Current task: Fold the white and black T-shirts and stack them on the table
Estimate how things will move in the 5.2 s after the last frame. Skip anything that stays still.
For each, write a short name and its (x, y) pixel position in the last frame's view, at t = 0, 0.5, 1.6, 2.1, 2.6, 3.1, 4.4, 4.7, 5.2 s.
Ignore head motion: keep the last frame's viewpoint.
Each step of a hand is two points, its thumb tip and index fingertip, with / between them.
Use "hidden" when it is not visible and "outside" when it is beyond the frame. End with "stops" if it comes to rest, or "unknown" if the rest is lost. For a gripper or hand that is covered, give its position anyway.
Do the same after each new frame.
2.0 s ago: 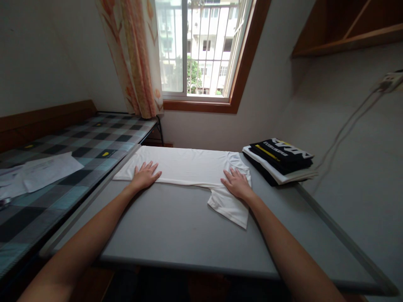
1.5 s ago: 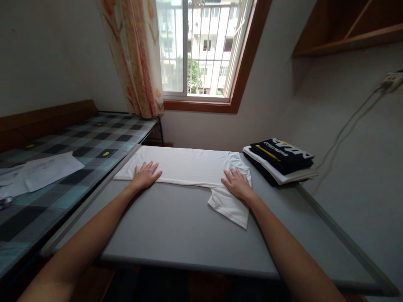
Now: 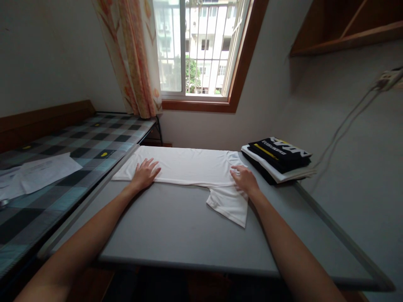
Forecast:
left hand: (160, 170)/(159, 163) (213, 199)/(214, 196) (213, 172)/(210, 168) (207, 178)/(216, 176) (213, 179)/(227, 181) (208, 178)/(213, 169) (207, 180)/(210, 174) (207, 181)/(210, 177) (202, 174)/(204, 169)
right hand: (232, 171)/(230, 168) (243, 168)/(239, 167) (238, 168)/(236, 172) (230, 175)/(228, 173) (230, 171)/(230, 172) (226, 176)/(224, 164) (239, 175)/(240, 177) stops

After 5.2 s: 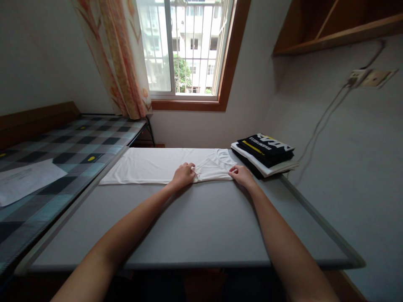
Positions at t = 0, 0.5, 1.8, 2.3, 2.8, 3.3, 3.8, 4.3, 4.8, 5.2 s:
white T-shirt: (173, 166) (172, 166) (174, 166) (174, 165) (174, 165) (175, 163) (176, 164) (175, 167) (173, 181) (174, 180)
left hand: (193, 172)/(196, 167) (194, 171)/(196, 170) (204, 178)/(202, 180) (203, 178)/(203, 179) (203, 180)/(204, 180) (186, 179)/(189, 178) (144, 181)/(147, 183) (123, 187)/(126, 190) unknown
right hand: (229, 174)/(229, 174) (230, 173)/(230, 173) (212, 180)/(212, 180) (216, 178)/(211, 178) (228, 175)/(223, 175) (229, 174)/(224, 173) (229, 172)/(224, 171) (233, 182)/(228, 182) (239, 210)/(239, 211) (209, 172)/(208, 166)

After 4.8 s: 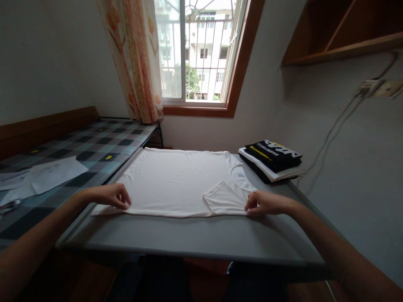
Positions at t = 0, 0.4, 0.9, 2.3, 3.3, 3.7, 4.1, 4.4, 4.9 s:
white T-shirt: (184, 180) (184, 180) (183, 184) (183, 196) (182, 199) (182, 200) (182, 198) stops
right hand: (247, 211)/(246, 212) (218, 175)/(217, 169) (214, 180)/(215, 172) (214, 156)/(215, 153) (215, 151)/(215, 150) (215, 152)/(216, 154) (217, 151)/(216, 149) (220, 152)/(215, 147) (222, 157)/(224, 160)

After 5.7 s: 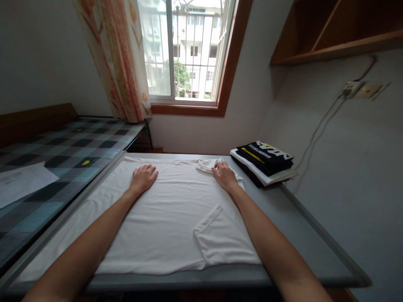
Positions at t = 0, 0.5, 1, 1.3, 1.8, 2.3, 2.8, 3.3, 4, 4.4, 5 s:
left hand: (157, 172)/(156, 169) (188, 163)/(189, 162) (202, 165)/(203, 163) (204, 165)/(204, 163) (200, 167)/(200, 164) (201, 164)/(203, 162) (196, 169)/(201, 164) (196, 166)/(201, 163) (196, 166)/(199, 164) (193, 168)/(199, 163) (198, 165)/(200, 163)
right hand: (213, 168)/(214, 168) (219, 168)/(220, 168) (216, 173)/(216, 171) (220, 173)/(217, 172) (220, 168)/(217, 170) (224, 168)/(223, 165) (225, 170)/(223, 172) (222, 168)/(223, 167) (206, 180)/(206, 184) (226, 169)/(225, 166) (229, 169)/(227, 166)

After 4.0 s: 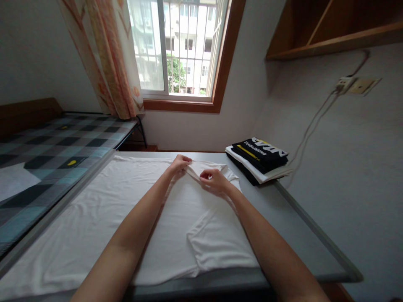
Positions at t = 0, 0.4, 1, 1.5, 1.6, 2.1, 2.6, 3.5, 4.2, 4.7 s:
white T-shirt: (166, 211) (166, 210) (166, 211) (168, 211) (168, 211) (168, 211) (168, 211) (162, 206) stops
left hand: (190, 165)/(193, 163) (187, 167)/(193, 161) (192, 163)/(195, 161) (198, 165)/(202, 163) (202, 168)/(204, 164) (201, 166)/(197, 159) (195, 161)/(191, 161) (139, 188)/(134, 176) (138, 185)/(134, 174) (134, 185)/(130, 173)
right hand: (201, 179)/(200, 183) (220, 166)/(220, 164) (224, 166)/(222, 164) (210, 168)/(210, 161) (206, 172)/(208, 164) stops

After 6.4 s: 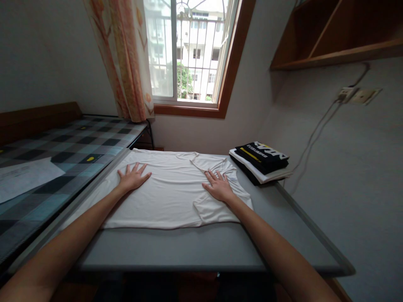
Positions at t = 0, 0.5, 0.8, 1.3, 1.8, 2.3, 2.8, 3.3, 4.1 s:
right hand: (203, 184)/(206, 172) (204, 180)/(206, 170) (215, 178)/(220, 171) (215, 176)/(219, 169) unknown

